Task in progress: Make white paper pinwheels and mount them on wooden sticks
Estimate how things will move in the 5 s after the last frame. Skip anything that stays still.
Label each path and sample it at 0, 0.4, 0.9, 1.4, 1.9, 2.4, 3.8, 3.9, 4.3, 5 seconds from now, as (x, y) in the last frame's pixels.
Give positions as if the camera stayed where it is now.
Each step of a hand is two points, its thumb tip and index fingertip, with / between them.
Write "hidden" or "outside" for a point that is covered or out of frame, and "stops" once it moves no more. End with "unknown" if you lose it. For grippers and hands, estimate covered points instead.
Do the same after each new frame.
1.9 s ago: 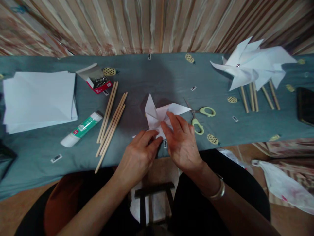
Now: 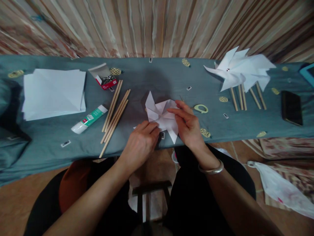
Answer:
white paper pinwheel: (161, 118) (162, 117) (161, 116) (157, 117) (156, 114) (144, 110) (141, 119) stops
left hand: (158, 135)/(160, 133) (158, 135)/(160, 132) (158, 135)/(162, 129) (147, 125)/(133, 102) (137, 118)/(127, 102) (145, 123)/(141, 112) (142, 122)/(138, 114) (142, 123)/(138, 115) (139, 125)/(137, 119) (139, 121)/(137, 118)
right hand: (177, 115)/(166, 111) (178, 116)/(172, 109) (174, 117)/(170, 107) (166, 118)/(170, 104) (169, 111)/(171, 99) (161, 106)/(166, 92) (140, 121)/(144, 109) stops

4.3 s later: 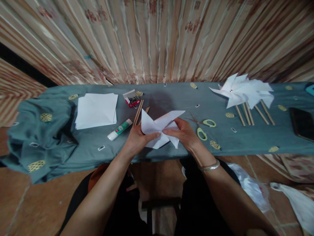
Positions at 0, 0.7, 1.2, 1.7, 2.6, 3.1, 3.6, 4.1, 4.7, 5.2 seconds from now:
white paper pinwheel: (161, 132) (161, 131) (163, 130) (165, 132) (167, 131) (173, 126) (171, 126) (164, 126) (159, 123) (164, 123)
left hand: (161, 134)/(157, 130) (160, 132)/(157, 129) (162, 132)/(159, 129) (163, 133)/(161, 130) (168, 136)/(166, 132) (166, 135)/(165, 130) (165, 132)/(164, 126) (164, 133)/(163, 127) (155, 131)/(153, 122) (156, 133)/(154, 129)
right hand: (162, 132)/(163, 123) (162, 133)/(163, 124) (163, 131)/(165, 121) (166, 133)/(166, 123) (168, 131)/(169, 124) (172, 126)/(173, 121) (170, 127)/(171, 123) (164, 127)/(166, 123) (158, 124)/(160, 120) (163, 123)/(165, 119)

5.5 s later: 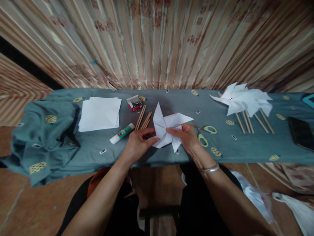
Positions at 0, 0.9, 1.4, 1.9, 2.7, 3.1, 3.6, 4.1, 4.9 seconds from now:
white paper pinwheel: (166, 129) (167, 135) (170, 135) (168, 134) (167, 129) stops
left hand: (160, 139)/(159, 133) (166, 138)/(165, 135) (172, 137)/(170, 135) (169, 136)/(167, 133) (165, 132)/(162, 127) (167, 133)/(164, 130) (168, 133)/(165, 130) (168, 133)/(164, 130) (166, 130)/(160, 126)
right hand: (166, 130)/(168, 126) (166, 137)/(167, 134) (170, 135)/(171, 132) (169, 136)/(169, 130) (176, 130)/(172, 126) (172, 133)/(171, 128) (169, 133)/(171, 125) (169, 132)/(171, 128) (173, 131)/(172, 126)

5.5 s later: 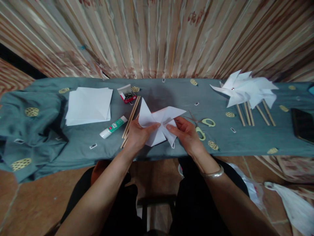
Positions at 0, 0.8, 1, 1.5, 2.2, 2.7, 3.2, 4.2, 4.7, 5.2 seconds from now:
white paper pinwheel: (161, 124) (162, 125) (162, 124) (162, 125) (161, 125) (162, 125) (162, 127) (167, 129) (158, 128) (178, 151)
left hand: (161, 124)/(155, 117) (162, 129)/(158, 119) (162, 128)/(158, 119) (161, 128)/(156, 119) (160, 126)/(155, 118) (161, 126)/(155, 115) (161, 127)/(156, 117) (165, 130)/(162, 121) (158, 129)/(155, 120) (179, 151)/(176, 144)
right hand: (166, 126)/(166, 118) (166, 126)/(167, 118) (166, 126)/(167, 118) (167, 125)/(168, 117) (166, 126)/(167, 118) (164, 126)/(166, 118) (162, 127)/(166, 120) (187, 110)/(188, 107) (175, 88)/(179, 86) (129, 101)/(129, 105)

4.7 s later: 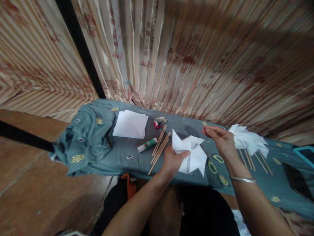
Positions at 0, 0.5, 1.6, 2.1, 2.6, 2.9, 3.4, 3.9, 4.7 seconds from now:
white paper pinwheel: (190, 152) (204, 174) (208, 178) (209, 176) (208, 175) (205, 174) (174, 141) (178, 140) (187, 144)
small metal thumbtack: hidden hidden hidden hidden hidden hidden hidden (196, 156) (208, 153)
left hand: (191, 153)/(187, 146) (204, 174)/(202, 168) (209, 179)/(208, 172) (214, 177)/(209, 171) (212, 177)/(208, 171) (206, 175)/(206, 169) (176, 141)/(170, 139) (179, 139)/(174, 138) (189, 144)/(183, 141)
right hand: (205, 129)/(205, 127) (164, 127)/(162, 129) (162, 125)/(160, 127) (162, 126)/(160, 127) (162, 124)/(159, 124) (165, 119)/(162, 119) (195, 160)/(194, 159) (197, 156)/(194, 155) (207, 155)/(206, 154)

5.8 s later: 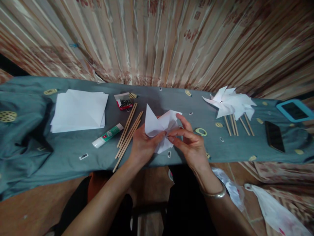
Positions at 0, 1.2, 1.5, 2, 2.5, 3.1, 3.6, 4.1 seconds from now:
left hand: (167, 132)/(161, 121) (164, 133)/(159, 122) (164, 134)/(159, 123) (165, 136)/(160, 123) (164, 136)/(160, 124) (166, 138)/(161, 126) (166, 138)/(162, 127) (167, 140)/(162, 132)
right hand: (169, 137)/(168, 136) (167, 138)/(168, 136) (166, 138)/(167, 135) (165, 137)/(166, 135) (164, 137)/(170, 130) (167, 139)/(178, 115) (166, 141)/(170, 134) (166, 143)/(170, 140)

